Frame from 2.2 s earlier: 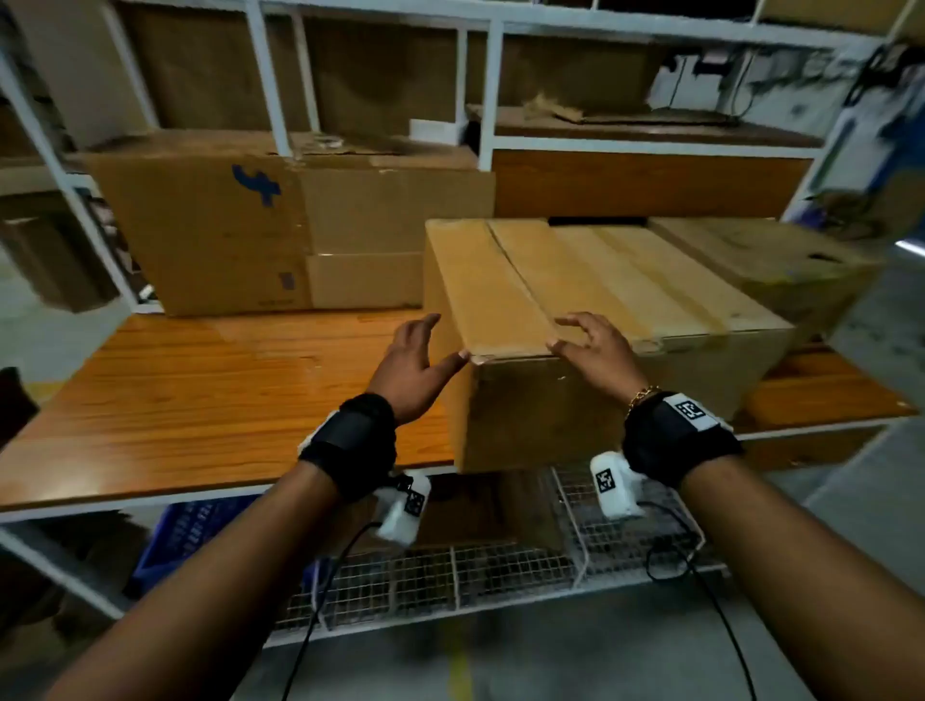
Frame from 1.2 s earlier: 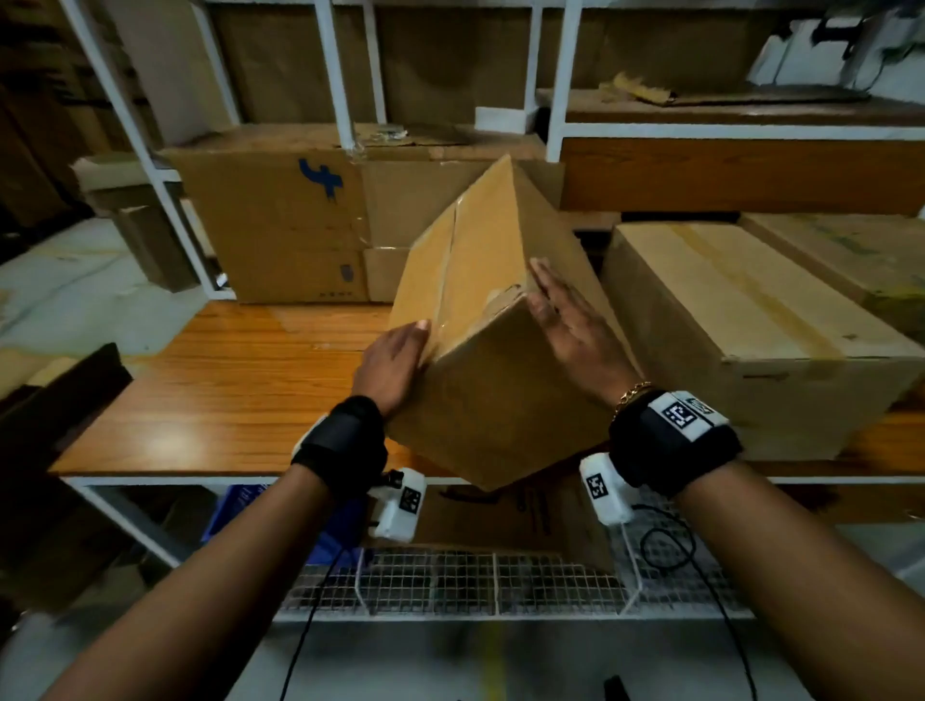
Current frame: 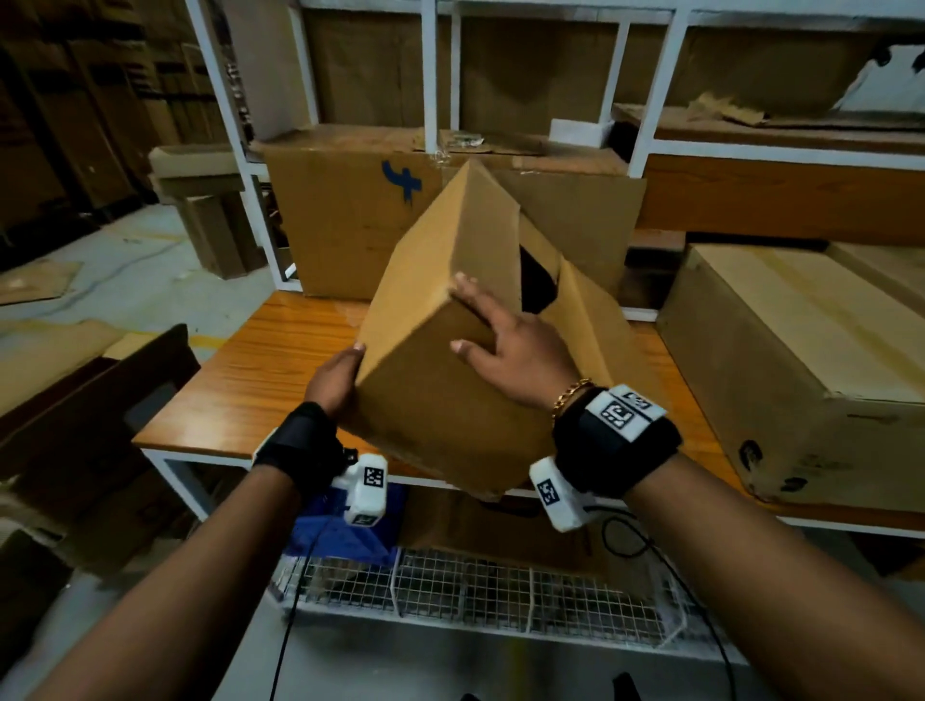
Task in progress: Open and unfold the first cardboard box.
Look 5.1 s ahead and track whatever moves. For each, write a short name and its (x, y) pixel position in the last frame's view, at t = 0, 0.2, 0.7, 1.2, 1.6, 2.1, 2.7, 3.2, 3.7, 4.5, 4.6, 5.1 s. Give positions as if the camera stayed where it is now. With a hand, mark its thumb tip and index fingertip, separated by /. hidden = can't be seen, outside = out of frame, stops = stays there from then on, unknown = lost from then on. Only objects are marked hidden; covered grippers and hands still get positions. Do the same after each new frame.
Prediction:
large plain brown cardboard box: (477, 335) (470, 335) (474, 359) (432, 341) (423, 358) (442, 360) (445, 367) (446, 366) (452, 366) (470, 347) (468, 342) (470, 350)
left hand: (367, 335)/(371, 348) (338, 292)/(363, 314) (352, 356)/(350, 360) (265, 284)/(242, 250) (373, 369)/(360, 367) (381, 370)/(356, 356) (373, 368)/(350, 354) (369, 375)/(348, 363) (374, 379)/(353, 359) (332, 434)/(320, 432) (324, 441)/(318, 434) (350, 488)/(353, 414)
right hand: (454, 338)/(460, 270) (422, 376)/(423, 327) (469, 347)/(486, 350) (288, 401)/(300, 334) (383, 388)/(398, 384) (536, 374)/(542, 358) (478, 373)/(525, 370) (455, 392)/(491, 394) (448, 410)/(492, 409) (475, 435)/(510, 423) (466, 446)/(493, 431) (425, 466)/(455, 444)

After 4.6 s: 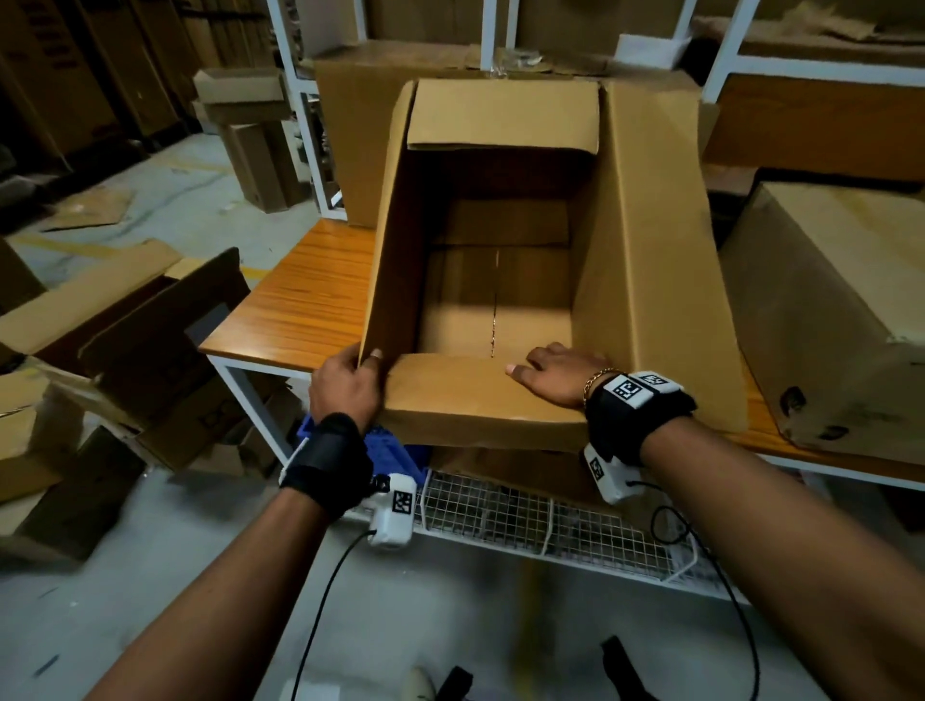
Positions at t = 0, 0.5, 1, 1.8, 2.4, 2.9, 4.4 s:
large plain brown cardboard box: (517, 263) (518, 271) (505, 268) (519, 294) (540, 304) (534, 300) (467, 289)
left hand: (377, 347)/(370, 343) (399, 391)/(404, 324) (404, 383)/(398, 328) (418, 261)/(435, 271) (437, 305)/(439, 296) (416, 318)/(433, 294) (400, 251)/(405, 207)
right hand: (508, 363)/(533, 356) (469, 379)/(496, 365) (452, 379)/(481, 383) (533, 242)/(525, 215) (535, 430)/(522, 389) (533, 357)/(544, 348) (476, 182)/(490, 141)

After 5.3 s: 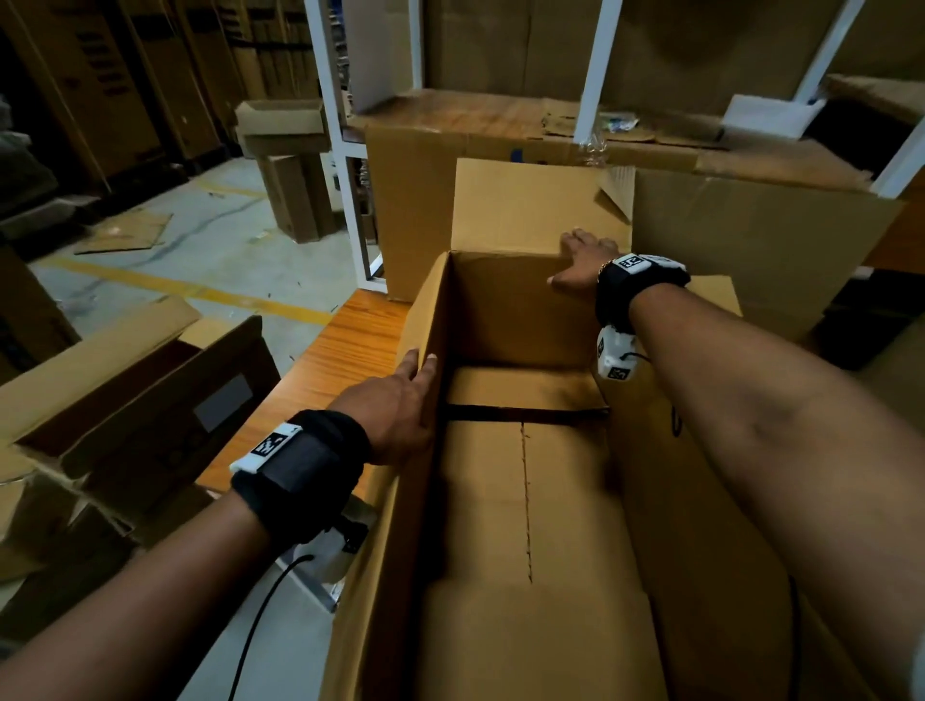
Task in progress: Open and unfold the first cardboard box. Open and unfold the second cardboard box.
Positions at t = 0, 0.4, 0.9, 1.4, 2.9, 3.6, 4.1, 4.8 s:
large plain brown cardboard box: (542, 448) (545, 471) (574, 539) (570, 591) (388, 339) stops
smaller cardboard box with yellow tape and hazard label: (896, 376) (896, 376) (896, 376) (896, 376) (896, 376) (896, 376) outside outside
left hand: (426, 429)/(434, 352) (429, 427)/(433, 352) (430, 501)/(421, 405) (382, 595)/(398, 473) (897, 566)/(812, 444) outside outside outside
right hand: (546, 280)/(564, 234) (578, 309)/(593, 263) (728, 479)/(715, 402) (741, 657)/(732, 491) outside outside outside outside

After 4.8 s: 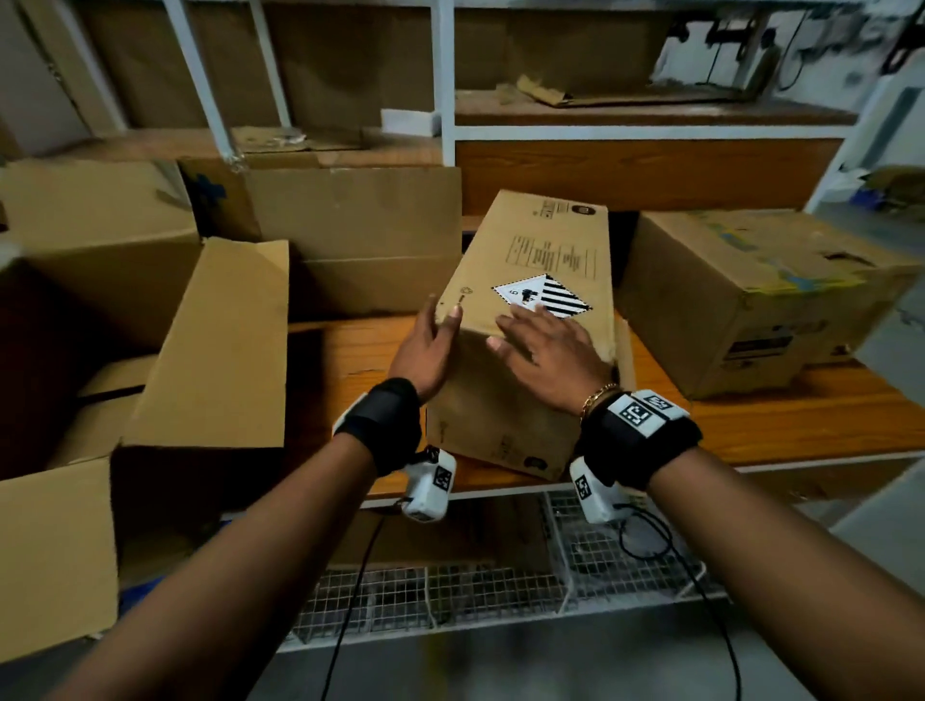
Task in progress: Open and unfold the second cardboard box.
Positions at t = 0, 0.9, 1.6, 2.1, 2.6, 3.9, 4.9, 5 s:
smaller cardboard box with yellow tape and hazard label: (532, 330) (537, 341) (508, 363) (480, 370) (497, 373) (497, 367) (508, 375) (511, 377)
left hand: (456, 306)/(437, 293) (453, 368)/(437, 368) (459, 377)/(432, 371) (412, 398)/(287, 369) (416, 412)/(401, 391) (417, 365)/(407, 364) (486, 472)/(425, 423) (479, 481)/(418, 427)
right hand: (493, 338)/(498, 312) (555, 326)/(555, 271) (498, 369)/(506, 320) (459, 438)/(451, 420) (568, 366)/(573, 323) (529, 274)/(531, 290) (574, 435)/(568, 405) (575, 424)/(568, 406)

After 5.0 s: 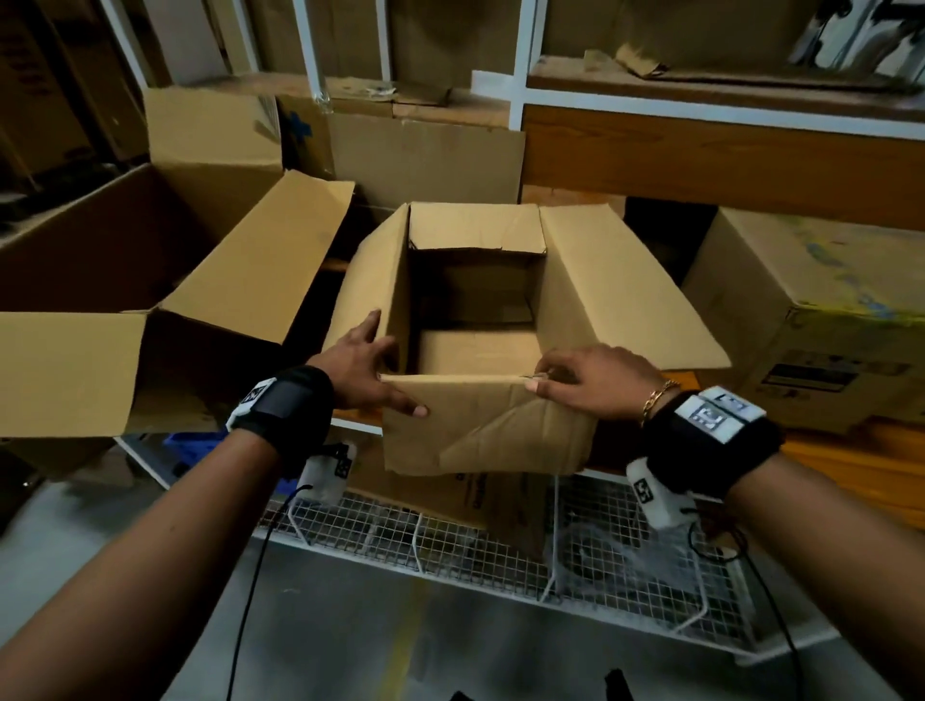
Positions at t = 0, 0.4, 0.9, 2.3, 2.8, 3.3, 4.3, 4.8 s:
smaller cardboard box with yellow tape and hazard label: (491, 332) (470, 347) (479, 362) (465, 336) (470, 342) (462, 345) (513, 361) (511, 351)
left hand: (424, 412)/(397, 359) (406, 361)/(393, 337) (395, 344)/(399, 309) (382, 307)/(389, 272) (384, 291)/(358, 282) (357, 337)/(326, 339) (393, 352)/(356, 317) (436, 395)/(430, 374)
right hand: (529, 384)/(539, 372) (473, 255)/(492, 246) (454, 309)/(476, 276) (476, 222)/(487, 193) (533, 270)/(543, 248) (567, 331)/(606, 322) (636, 366)/(629, 353) (622, 386)/(618, 363)

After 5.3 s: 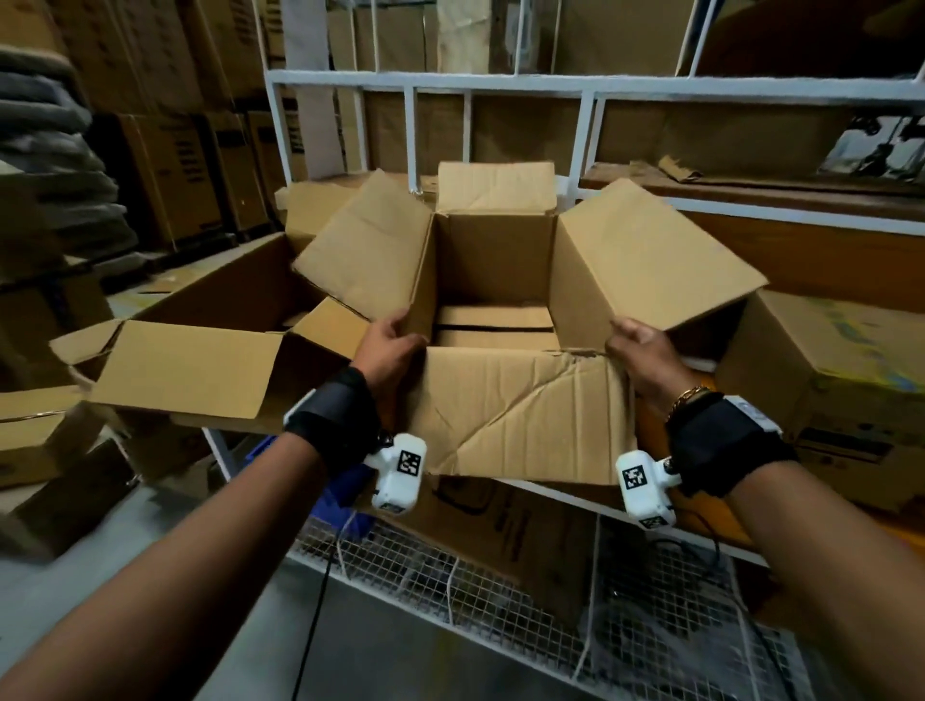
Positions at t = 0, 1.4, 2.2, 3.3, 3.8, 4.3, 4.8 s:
smaller cardboard box with yellow tape and hazard label: (506, 325) (197, 201) (213, 284) (219, 308) (272, 325) (290, 321) (290, 322)
left hand: (422, 341)/(407, 311) (99, 197)/(106, 171) (146, 270)/(150, 261) (173, 232)/(180, 211) (245, 239)/(245, 222) (272, 258)/(272, 236) (244, 294)/(253, 273)
right hand: (604, 343)/(612, 322) (259, 195)/(292, 179) (254, 273)/(300, 266) (235, 247)/(267, 240) (277, 288)/(300, 273) (321, 250)/(331, 223) (329, 247)/(337, 229)

